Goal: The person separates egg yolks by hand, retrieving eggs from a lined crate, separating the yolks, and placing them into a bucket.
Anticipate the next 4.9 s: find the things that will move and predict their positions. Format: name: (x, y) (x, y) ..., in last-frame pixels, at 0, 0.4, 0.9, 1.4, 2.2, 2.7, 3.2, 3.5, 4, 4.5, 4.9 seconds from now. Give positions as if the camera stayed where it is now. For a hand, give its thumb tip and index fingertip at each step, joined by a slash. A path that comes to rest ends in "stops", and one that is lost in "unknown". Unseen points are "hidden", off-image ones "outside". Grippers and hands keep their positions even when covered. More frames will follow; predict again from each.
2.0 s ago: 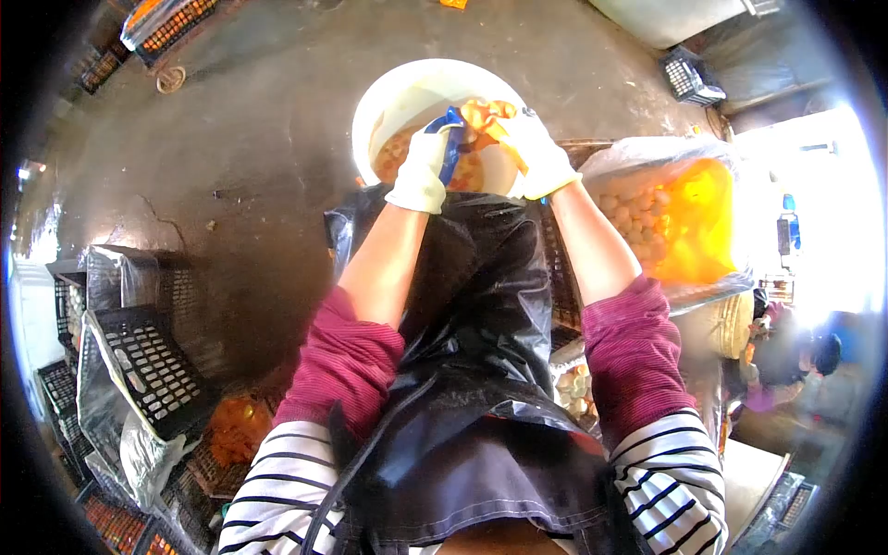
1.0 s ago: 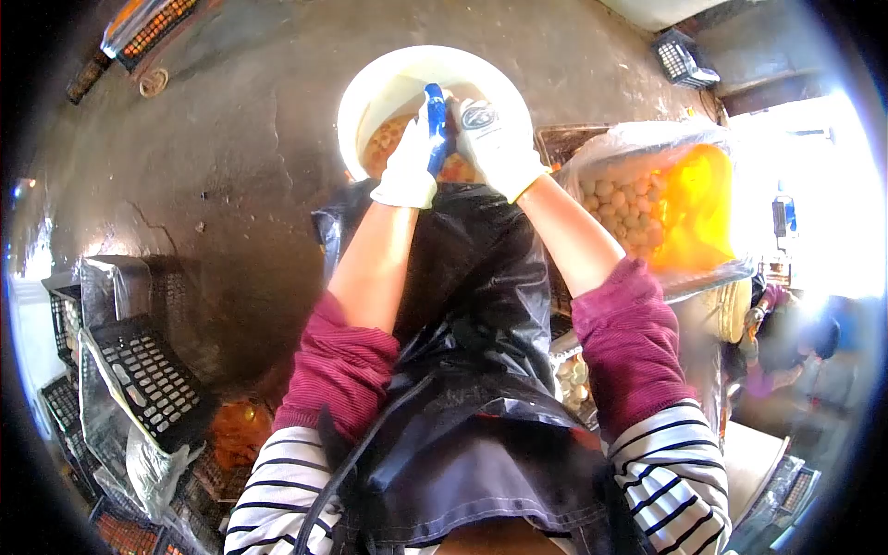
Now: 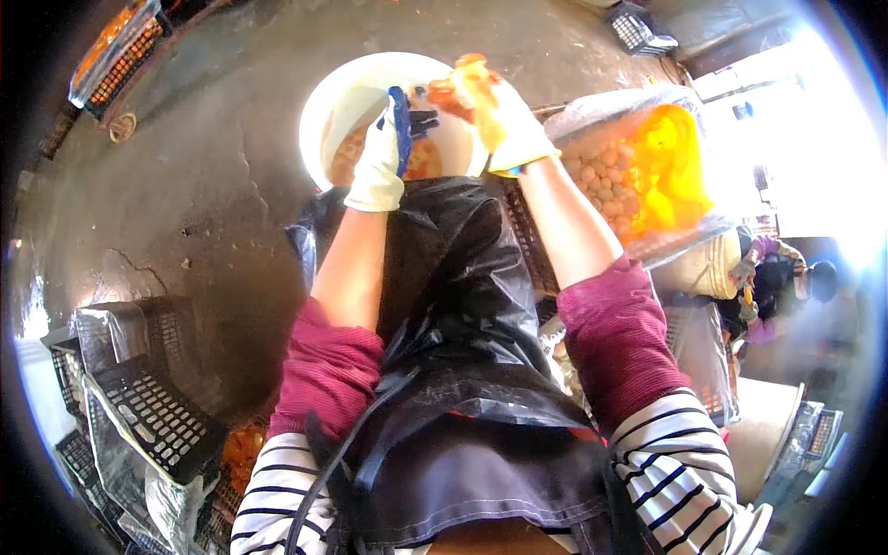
pale egg: hidden hidden hidden hidden (450, 115) (415, 100) (529, 141) (595, 175) hidden hidden hidden
orange egg yolk: hidden hidden hidden hidden hidden hidden hidden (505, 142) (493, 159) (485, 171) (498, 194)
left hand: (396, 90)/(421, 95) (398, 91)/(425, 100) (394, 102)/(425, 111) (411, 115)/(429, 123) (412, 116)/(426, 120) (421, 113)/(430, 111) (398, 117)/(400, 114) (384, 104)/(410, 106) (387, 102)/(406, 103) (373, 89)/(390, 88) (388, 78)/(392, 85)
right hand: (466, 79)/(449, 79) (467, 92)/(453, 85) (625, 322)/(624, 322) (579, 209)/(589, 200) (464, 122)/(458, 111) (418, 96)/(417, 92) (460, 88)/(453, 85) (599, 185)/(593, 167) (647, 286)/(636, 285) (520, 228)/(518, 239) (467, 180)/(472, 186)

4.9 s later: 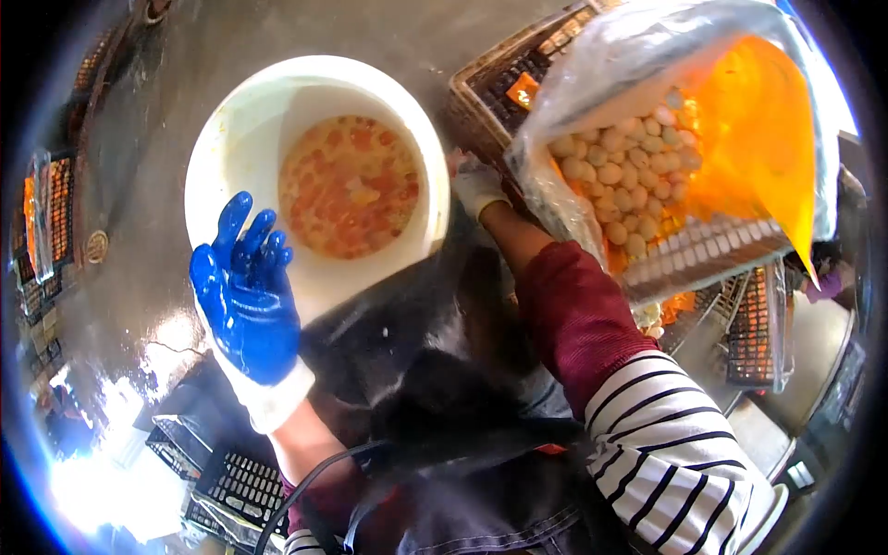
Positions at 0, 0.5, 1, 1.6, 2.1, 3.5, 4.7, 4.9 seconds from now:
orange egg yolk: (486, 231) (520, 262) (548, 288) (442, 271) hidden hidden hidden hidden
pale egg: hidden hidden hidden hidden hidden (268, 299) (300, 230) (278, 262)
left hand: (201, 254)/(230, 209) (180, 256)/(207, 219) (213, 312)/(218, 251) (174, 374)/(191, 312) (220, 276)/(239, 223) (285, 351)/(293, 294) (266, 266)/(265, 235) (283, 295)/(265, 279)
right hand: (450, 168)/(461, 164) (451, 182)/(465, 175) (537, 277)/(540, 274) (441, 261)/(425, 237) (553, 156)/(558, 133) (261, 291)/(236, 253) (307, 210)/(295, 183) (296, 255)/(267, 239)

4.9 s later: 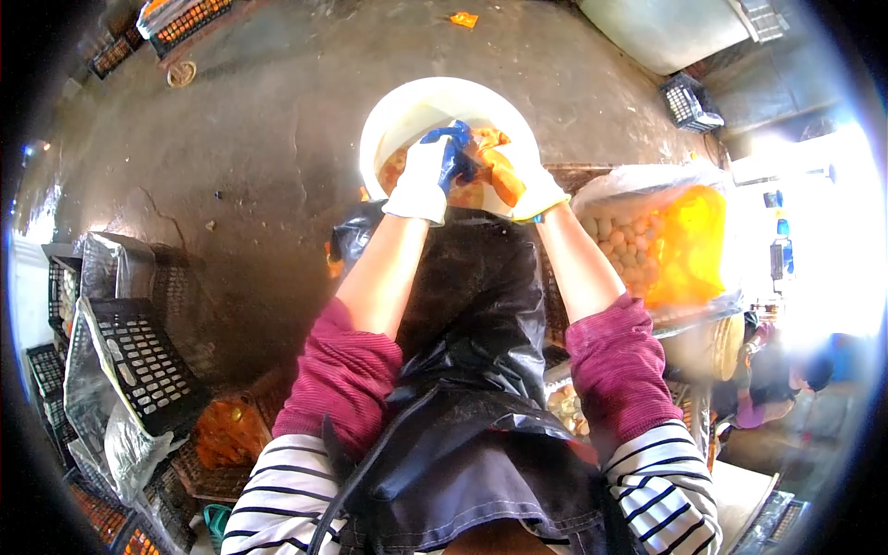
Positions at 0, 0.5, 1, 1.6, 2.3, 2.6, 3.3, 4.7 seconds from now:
left hand: (462, 163)/(466, 148) (471, 136)/(479, 132) (447, 106)/(476, 118) (455, 121)/(475, 132) (487, 153)/(488, 155) (474, 149)/(483, 157) (487, 158)/(488, 159) (472, 140)/(484, 137)
right hand: (475, 158)/(471, 139) (484, 146)/(484, 137) (465, 149)/(463, 135) (622, 342)/(623, 324) (584, 306)/(587, 301) (593, 296)/(598, 289) (589, 299)/(588, 292) (475, 141)/(469, 125)

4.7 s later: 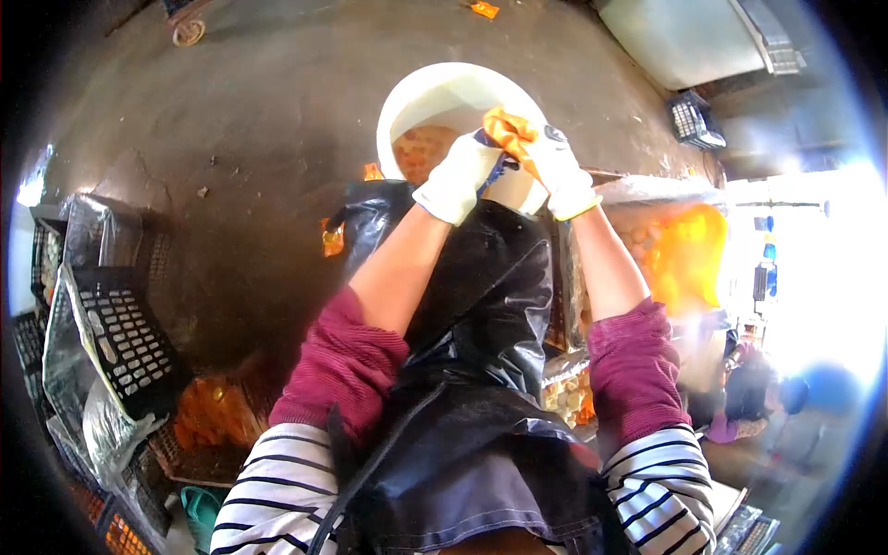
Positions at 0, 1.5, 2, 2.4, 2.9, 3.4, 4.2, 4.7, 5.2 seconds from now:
pale egg: (502, 147) (623, 259) hidden hidden hidden hidden hidden hidden hidden
pale egg: hidden hidden hidden hidden (583, 177) (520, 153) (494, 140) (498, 126) (618, 296)
left hand: (505, 132)/(514, 131) (485, 132)/(484, 124) (476, 130)/(482, 131) (501, 139)/(503, 142) (511, 147)/(512, 145) (525, 149)/(526, 135) (485, 137)/(491, 141) (511, 131)/(510, 138) (476, 116)/(493, 124)
right hand: (507, 134)/(502, 117) (644, 257)/(634, 253) (623, 331)/(632, 320) (589, 308)/(591, 299) (589, 180)/(589, 162) (531, 154)/(517, 144) (525, 140)/(506, 134) (503, 139)/(502, 135) (624, 299)/(618, 292)

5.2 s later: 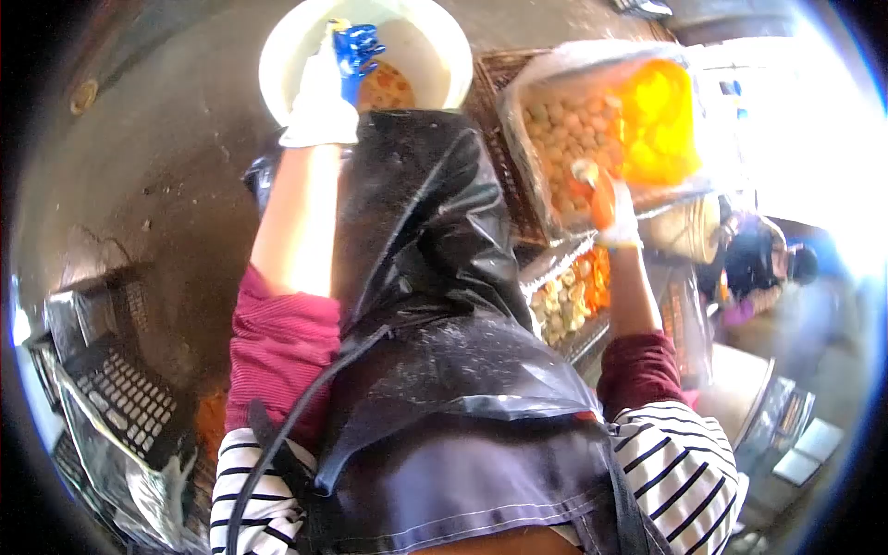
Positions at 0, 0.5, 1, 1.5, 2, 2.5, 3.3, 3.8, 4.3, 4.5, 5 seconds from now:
pale egg: hidden hidden hidden (467, 61) (431, 45) (566, 162) hidden hidden hidden hidden hidden
pale egg: hidden hidden hidden hidden hidden hidden hidden (555, 101) (382, 26) (387, 26) (373, 19)
left hand: (338, 27)/(366, 28) (357, 41)/(374, 43) (369, 51)/(387, 53) (391, 50)/(398, 62) (384, 41)/(399, 55) (387, 39)/(394, 47) (388, 57)/(394, 65) (407, 44)/(411, 53) (377, 39)/(387, 33) (386, 36)/(394, 28) (357, 24)/(374, 21)
right hand: (591, 174)/(582, 169) (579, 186)/(580, 173) (548, 173)/(544, 159) (490, 48)/(486, 33) (444, 26)/(436, 34) (581, 166)/(558, 156) (548, 181)/(550, 181) (556, 114)/(550, 110) (394, 27)/(386, 27) (396, 13)/(388, 19) (383, 14)/outside

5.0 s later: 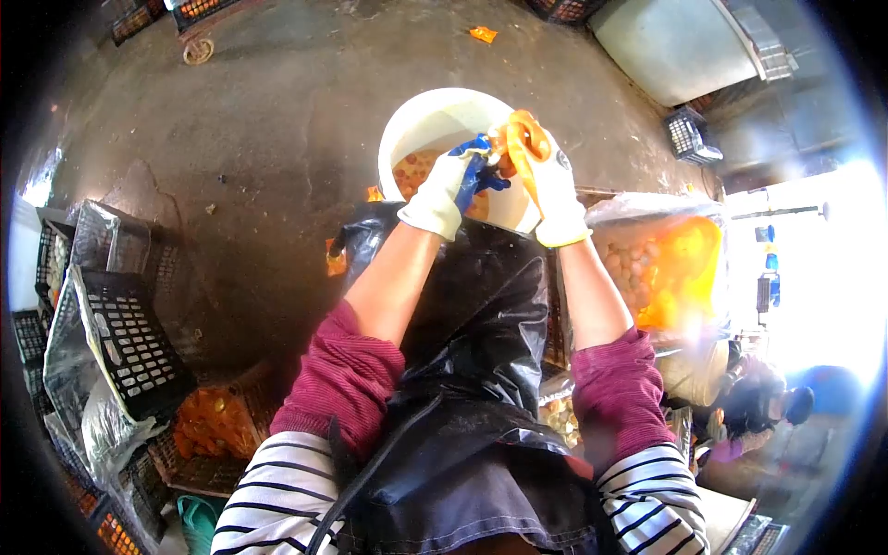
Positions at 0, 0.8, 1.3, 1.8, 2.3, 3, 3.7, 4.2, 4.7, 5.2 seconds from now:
pale egg: (498, 144) (473, 145) (490, 140) (513, 140) (499, 154) hidden hidden hidden hidden hidden
pale egg: hidden hidden hidden hidden hidden hidden hidden (600, 294) (613, 271) (554, 179)
left hand: (485, 144)/(497, 145) (466, 127)/(487, 132) (476, 127)/(495, 135) (482, 133)/(497, 135) (472, 132)/(479, 129) (472, 142)/(476, 144) (497, 164)/(496, 166) (496, 162)/(497, 162) (507, 161)/(508, 163) (506, 164)/(503, 160)
right hand: (508, 144)/(508, 127) (483, 155)/(482, 139) (507, 159)/(508, 139) (542, 132)/(527, 137) (538, 148)/(515, 151) (630, 363)/(626, 361) (593, 308)/(592, 307) (595, 315)/(597, 301) (618, 266)/(621, 257) (549, 178)/(544, 180)

